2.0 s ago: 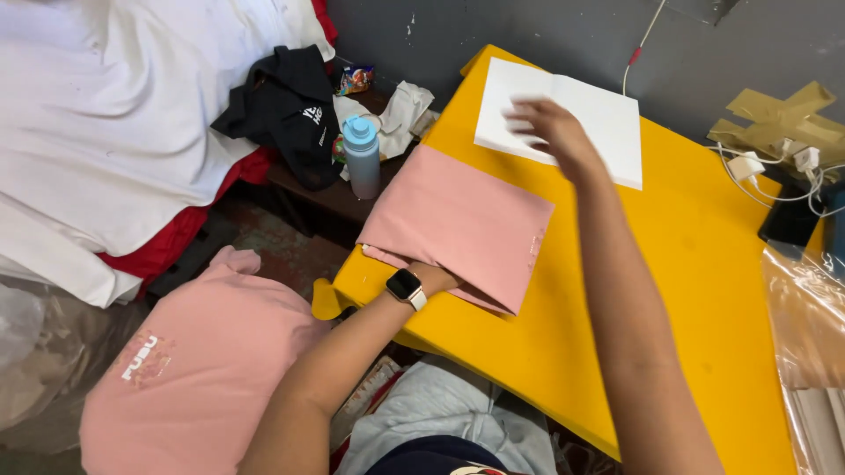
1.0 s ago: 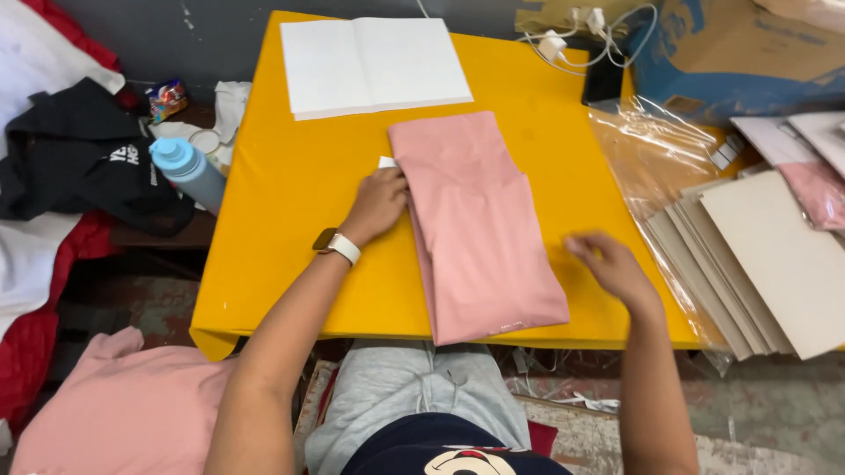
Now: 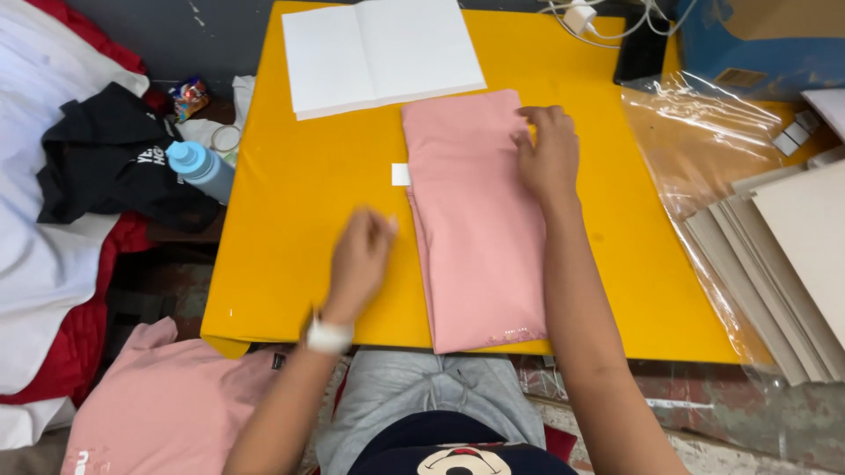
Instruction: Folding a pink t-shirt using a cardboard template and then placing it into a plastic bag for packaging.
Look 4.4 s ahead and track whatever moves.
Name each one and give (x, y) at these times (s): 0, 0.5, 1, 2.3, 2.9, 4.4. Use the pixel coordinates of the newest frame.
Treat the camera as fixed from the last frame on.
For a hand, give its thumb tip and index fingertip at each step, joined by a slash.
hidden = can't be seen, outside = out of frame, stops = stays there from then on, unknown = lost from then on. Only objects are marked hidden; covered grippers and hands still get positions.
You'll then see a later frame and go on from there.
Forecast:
pink t-shirt: (475, 222) (471, 226) (467, 224) (485, 232) (481, 234) (566, 133)
left hand: (399, 222)/(387, 227) (427, 309)/(420, 310) (408, 183)/(398, 168) (423, 195)/(415, 174) (411, 125)/(392, 111) (484, 179)/(463, 169)
right hand: (514, 142)/(514, 119) (421, 152)/(420, 153) (414, 154)/(418, 151) (542, 178)/(547, 167) (550, 133)/(549, 124) (668, 158)/(691, 133)

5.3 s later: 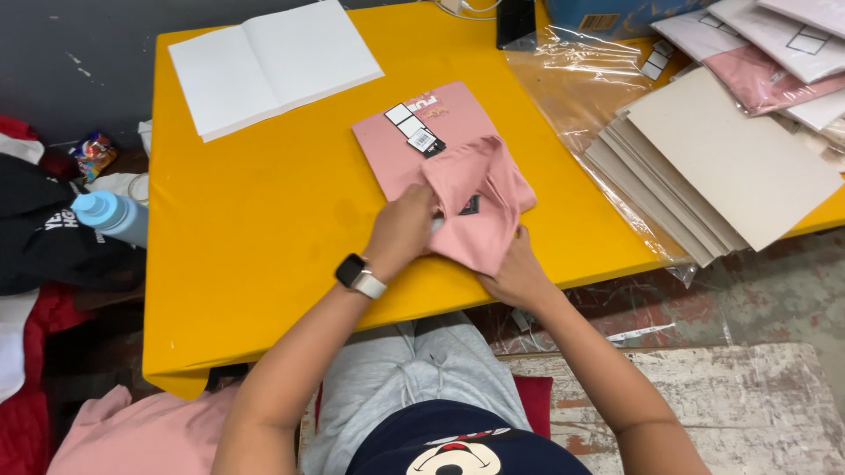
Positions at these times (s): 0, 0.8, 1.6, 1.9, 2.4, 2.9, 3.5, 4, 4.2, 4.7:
pink t-shirt: (442, 172) (427, 141) (411, 147) (404, 152) (407, 131) (414, 143) (424, 147) (426, 157) stops
left hand: (429, 211)/(428, 209) (410, 213)/(417, 215) (405, 247)/(415, 235) (471, 240)/(457, 204) (500, 180)/(498, 172) (483, 205)/(475, 207) (511, 202)/(501, 190) (517, 202)/(508, 191) (509, 207)/(501, 201) (404, 248)/(379, 228)
right hand: (471, 262)/(465, 253) (412, 226)/(420, 221) (440, 240)/(431, 242) (449, 161)/(447, 155) (464, 167)/(468, 167) (502, 175)/(489, 168) (516, 192)/(515, 180) (519, 202)/(518, 204) (503, 203)/(524, 193) (527, 214)/(525, 212)

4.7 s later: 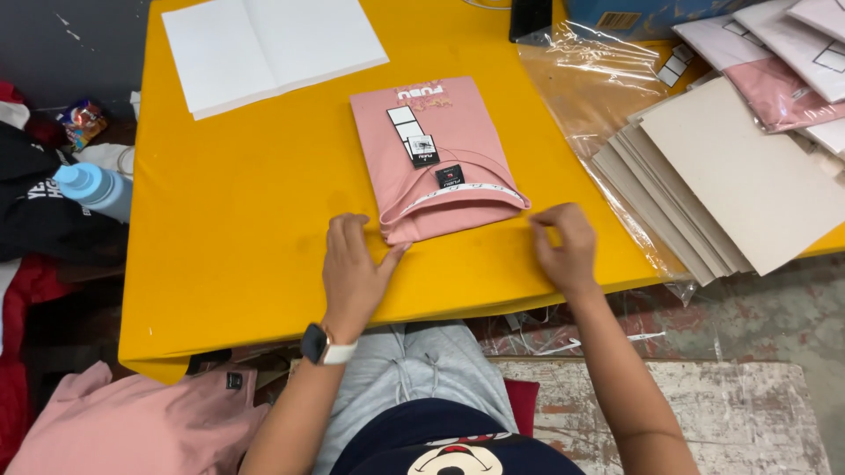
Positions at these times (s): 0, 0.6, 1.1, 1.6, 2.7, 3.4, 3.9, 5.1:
pink t-shirt: (433, 158) (431, 153) (424, 148) (422, 161) (433, 161) (425, 163) (428, 163) (569, 173)
left hand: (400, 248)/(376, 226) (392, 243)/(393, 243) (385, 238)/(393, 233) (385, 248)/(391, 245) (482, 240)/(478, 235) (419, 291)/(417, 249) (437, 236)/(442, 207) (350, 154)/(350, 143)
right hand: (530, 222)/(528, 220) (397, 186)/(399, 181) (444, 161)/(443, 148) (419, 235)/(410, 220) (514, 230)/(506, 237) (469, 262)/(456, 239) (464, 291)/(444, 280) (598, 214)/(600, 193)

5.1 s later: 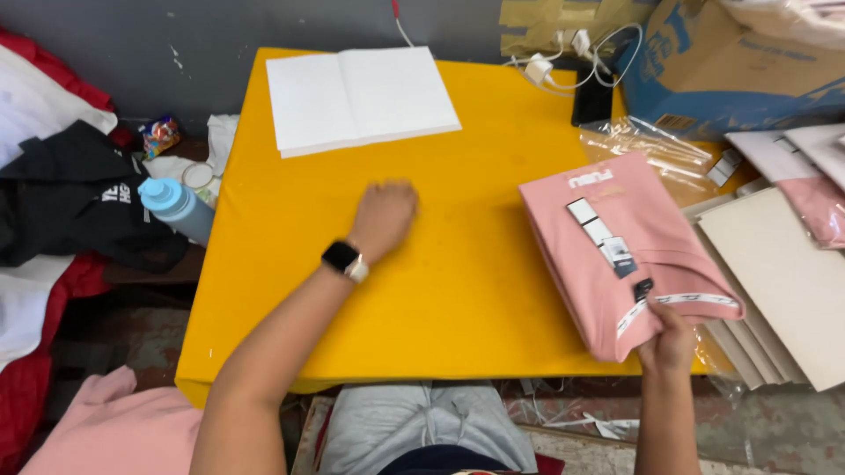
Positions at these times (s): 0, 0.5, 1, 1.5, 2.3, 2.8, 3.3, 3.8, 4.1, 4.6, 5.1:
pink t-shirt: (623, 253) (605, 264) (607, 267) (608, 264) (622, 253) (676, 259) (522, 305) (506, 295) (503, 295) (498, 297) (482, 310)
stack of white paper sheets: (360, 100) (359, 96) (394, 174) (356, 91) (361, 107) stops
single white paper sheet: hidden hidden hidden hidden (397, 84) (415, 260) (402, 266) (390, 267) (387, 268) (368, 269) (368, 269)
left hand: (413, 205)/(413, 195) (375, 143)/(372, 137) (402, 223)/(406, 220) (369, 127)/(374, 121) (366, 112)/(370, 109) (411, 285)/(411, 271) (388, 278)/(381, 242) (384, 280)/(381, 245) (383, 281)/(380, 247) (348, 306)/(349, 312) (403, 346)/(391, 354)
right hand: (648, 296)/(651, 276) (632, 303)/(656, 282) (640, 306)/(657, 280) (642, 304)/(664, 276) (651, 303)/(650, 278) (680, 315)/(672, 283) (588, 298)/(575, 280) (564, 291)/(555, 268) (562, 288)/(557, 264) (559, 295)/(561, 271) (504, 335)/(508, 307)

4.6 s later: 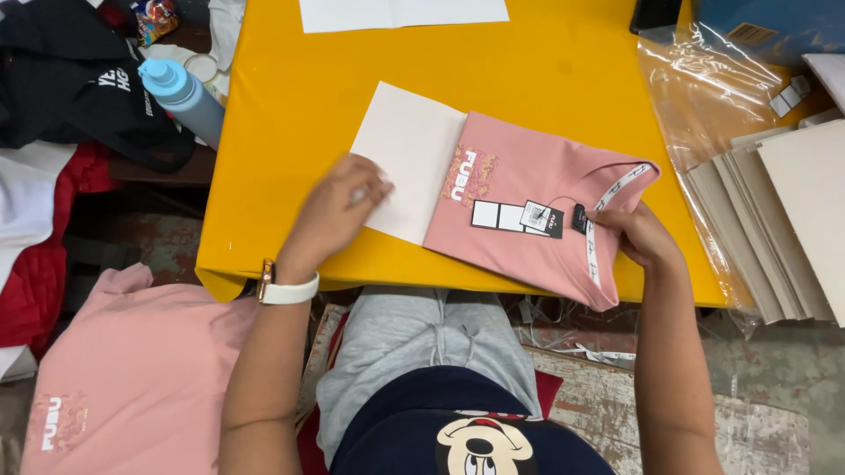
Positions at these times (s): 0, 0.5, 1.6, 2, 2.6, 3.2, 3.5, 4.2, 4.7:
pink t-shirt: (535, 208) (531, 206) (554, 208) (542, 208) (515, 218) (511, 215) (513, 222) stops
single white paper sheet: (409, 161) (409, 161) (504, 186) (502, 162) (507, 156) (506, 142) (514, 164) stops
clear plastic bag: hidden hidden hidden hidden hidden hidden (705, 112) (648, 51) outside
left hand: (378, 204)/(379, 210) (434, 248)/(420, 256) (545, 261)/(535, 231) (536, 259)/(516, 205) (489, 173)/(488, 145) (505, 170)/(491, 132) (518, 169)/(493, 133) (508, 155)/(499, 108) (383, 3)/outside
right hand: (592, 216)/(596, 193) (536, 247)/(545, 219) (528, 204)/(528, 195) (586, 262)/(602, 247) (520, 223)/(523, 185) (494, 157)/(502, 124) (627, 73)/(656, 58) (566, 29)/(573, 29) outside/(483, 8)

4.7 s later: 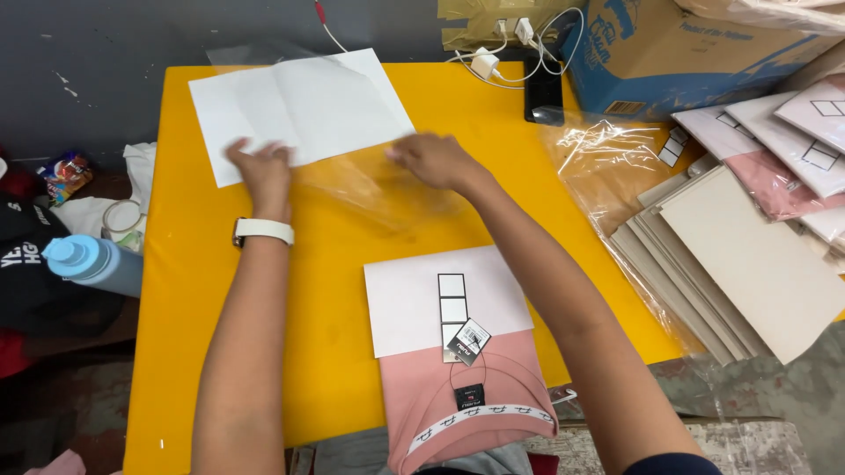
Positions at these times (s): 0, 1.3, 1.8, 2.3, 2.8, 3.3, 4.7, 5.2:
pink t-shirt: (458, 359) (458, 359) (458, 359) (461, 365) (462, 368) (460, 381) (449, 402) (448, 394)
single white paper sheet: (446, 301) (446, 301) (446, 301) (446, 310) (443, 313) (432, 328) (412, 352) (416, 354)
clear plastic bag: (330, 142) (346, 155) (396, 160) (442, 186) (434, 195) (401, 216) (371, 243) (376, 245)
left hand: (295, 151)/(257, 135) (362, 208)/(370, 190) (395, 226)/(410, 213) (396, 251)/(414, 242) (359, 264)/(363, 269) (352, 326)/(361, 321) (325, 350)/(333, 336) (328, 352)/(336, 346)
right hand: (385, 144)/(388, 143) (420, 190)/(420, 184) (477, 210)/(480, 201) (504, 292)/(493, 268) (488, 307)/(472, 283) (482, 312)/(462, 290) (473, 333)/(451, 317) (431, 436)/(407, 405)

